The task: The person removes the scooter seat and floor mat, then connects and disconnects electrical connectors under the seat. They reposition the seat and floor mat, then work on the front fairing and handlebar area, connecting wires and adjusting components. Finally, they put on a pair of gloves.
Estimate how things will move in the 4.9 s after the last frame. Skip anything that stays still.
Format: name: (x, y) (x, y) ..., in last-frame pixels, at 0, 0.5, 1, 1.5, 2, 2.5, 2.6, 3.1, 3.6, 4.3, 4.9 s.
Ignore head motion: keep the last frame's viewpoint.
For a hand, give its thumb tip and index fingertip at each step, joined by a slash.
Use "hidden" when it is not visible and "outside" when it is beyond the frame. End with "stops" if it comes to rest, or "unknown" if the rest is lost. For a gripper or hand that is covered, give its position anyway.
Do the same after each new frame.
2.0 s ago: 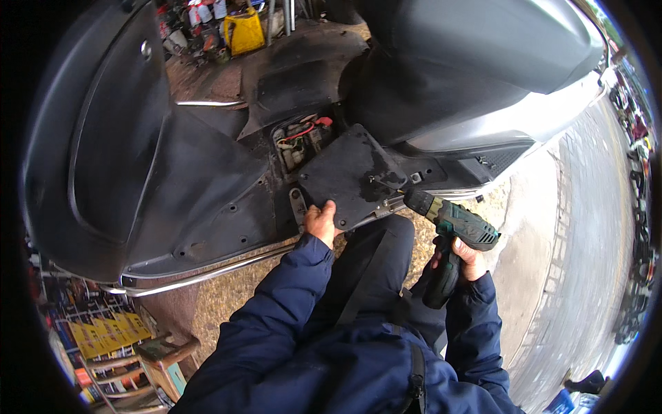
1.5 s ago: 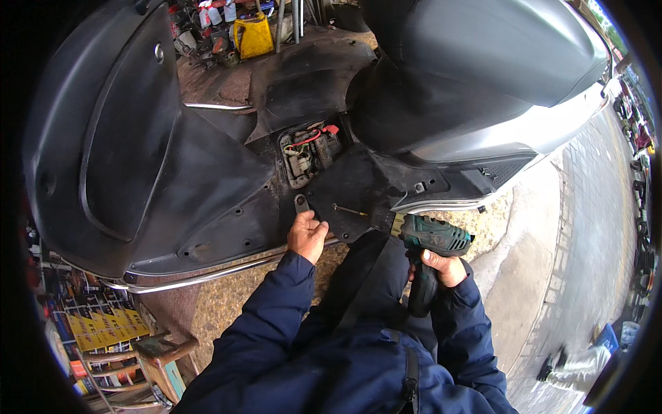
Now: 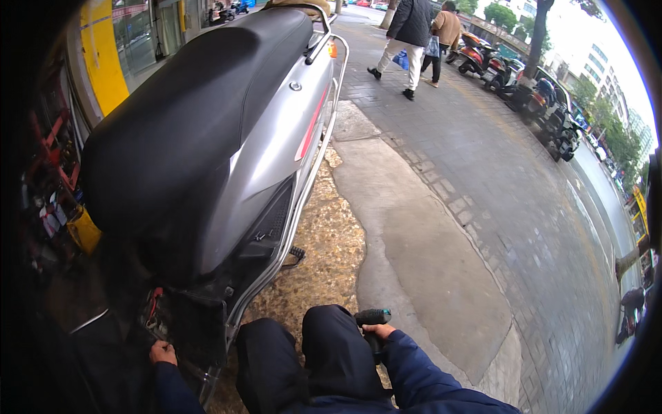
left hand: (169, 345)/(165, 344) (166, 339)/(166, 338) (172, 332)/(173, 329) (173, 334)/(174, 329) (172, 333)/(174, 327) (177, 331)/(176, 328) (178, 332)/(176, 328) (175, 337)/(171, 331) (174, 334)/(169, 328) (169, 324)/(168, 320) (173, 325)/(167, 323)
right hand: (362, 326)/(362, 329) (387, 340)/(390, 341) (372, 336)/(375, 333) (369, 335)/(375, 337) (371, 335)/(376, 338) (386, 338)/(389, 339) (387, 336)/(390, 336) (387, 329)/(390, 330) (388, 328)/(392, 329) (387, 323)/(389, 324) (331, 290)/(331, 286)

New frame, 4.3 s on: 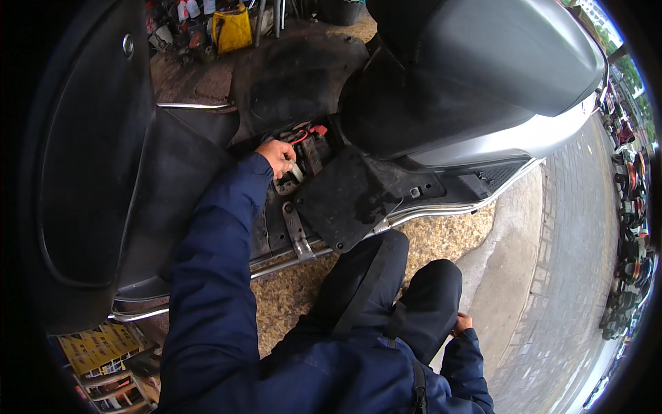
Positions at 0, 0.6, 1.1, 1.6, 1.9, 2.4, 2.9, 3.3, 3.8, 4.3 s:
left hand: (291, 167)/(293, 162) (296, 172)/(291, 165) (291, 175)/(291, 168) (292, 171)/(291, 173) (292, 170)/(290, 167) (291, 172)/(290, 166) (288, 176)/(288, 163) (282, 181)/(284, 164) (277, 176)/(282, 167) (273, 176)/(279, 170)
right hand: (450, 312)/(448, 313) (466, 257)/(464, 253) (303, 173)/(308, 169) (294, 182)/(300, 180) (302, 174)/(304, 175) (304, 180)/(301, 180) (292, 190)/(292, 192) (290, 187)/(296, 177) (289, 182)/(290, 171) (276, 244)/(274, 235)

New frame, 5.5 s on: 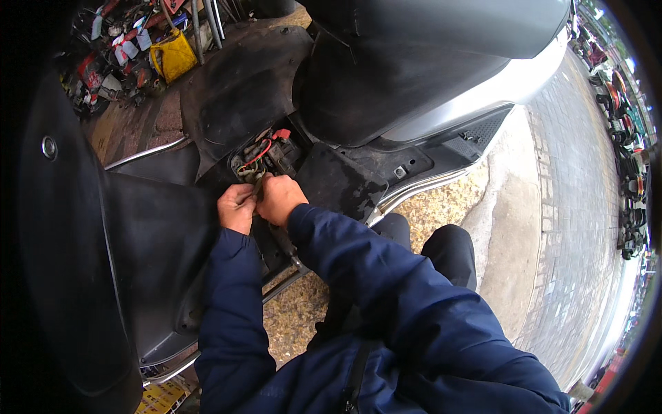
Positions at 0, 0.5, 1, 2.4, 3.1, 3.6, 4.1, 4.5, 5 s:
off-white wired fuse holder connector: (259, 186) (264, 185) (262, 189) (267, 191) (262, 199) (265, 203) (269, 186) stops
bunch of keys with fob and clip: hidden hidden hidden hidden hidden hidden outside (282, 171) (281, 177)
right hand: (260, 199)/(268, 189) (264, 198)/(272, 188) (280, 200)/(274, 192) unknown

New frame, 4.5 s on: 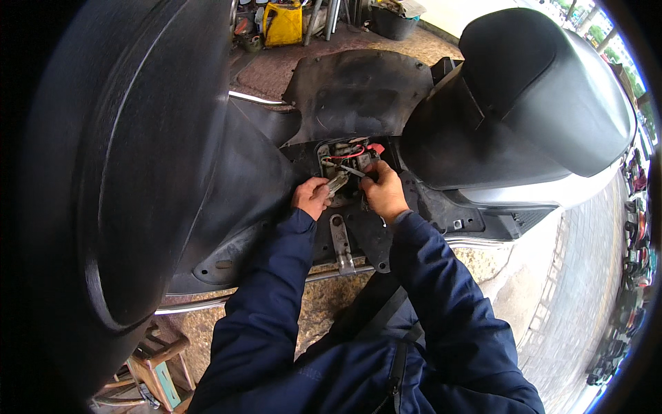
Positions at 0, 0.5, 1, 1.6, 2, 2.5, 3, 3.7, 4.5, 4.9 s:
bunch of keys with fob and clip: (365, 179) (360, 183) (362, 188) (359, 190) (364, 193) (361, 195) (352, 182) (373, 185) (336, 207) (342, 206)
right hand: (365, 180)/(367, 171) (358, 182)/(358, 176) (352, 178)/(350, 177) (354, 181)/(351, 179) (352, 183)/(352, 182) (350, 183)/(351, 183) (346, 181)/(344, 171) (378, 193)/(379, 186) (336, 214)/(337, 209) (326, 217)/(324, 211)

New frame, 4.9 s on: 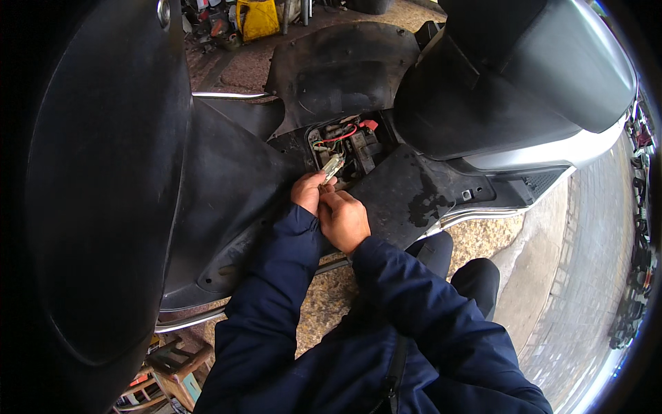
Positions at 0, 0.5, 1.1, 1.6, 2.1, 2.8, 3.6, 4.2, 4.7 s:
bunch of keys with fob and clip: (340, 191) (348, 188) (345, 185) hidden hidden hidden (353, 181) (348, 184) (343, 179)
left hand: (321, 170)/(329, 172) (330, 172)/(333, 167) (336, 176)/(339, 169) (338, 179)/(337, 173) (337, 180)/(335, 179) (336, 178)/(335, 178) (334, 178)/(332, 178) (333, 176)/(331, 172) (328, 173)/(324, 177)
right hand: (325, 205)/(322, 199) (352, 191)/(352, 185) (351, 190)/(353, 187) (346, 192)/(350, 186) (346, 200)/(352, 193) (347, 199)/(354, 192) (366, 188)/(363, 180) (358, 180)/(352, 171) (350, 194)/(352, 180)

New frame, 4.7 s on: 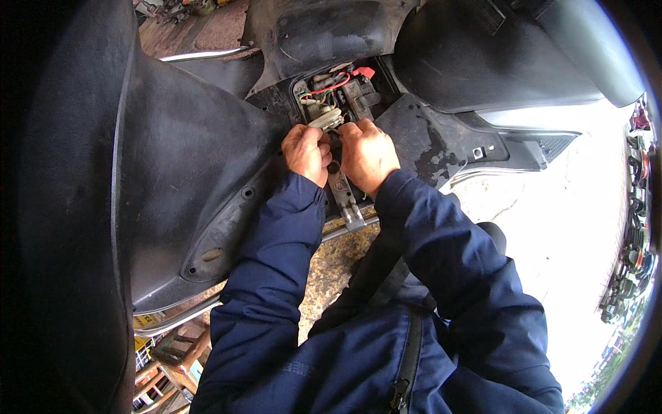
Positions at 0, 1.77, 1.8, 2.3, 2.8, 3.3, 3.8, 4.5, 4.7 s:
bunch of keys with fob and clip: (337, 136) hidden hidden hidden (345, 124) hidden hidden (486, 230) (502, 221)
right hand: (346, 152)/(347, 136) (337, 127)/(346, 122) (337, 127)/(346, 122) (342, 121)/(347, 123) (350, 124)/(348, 125) (351, 128)/(353, 124) (347, 130)/(351, 130) (493, 224)/(488, 216) (500, 214)/(492, 208)

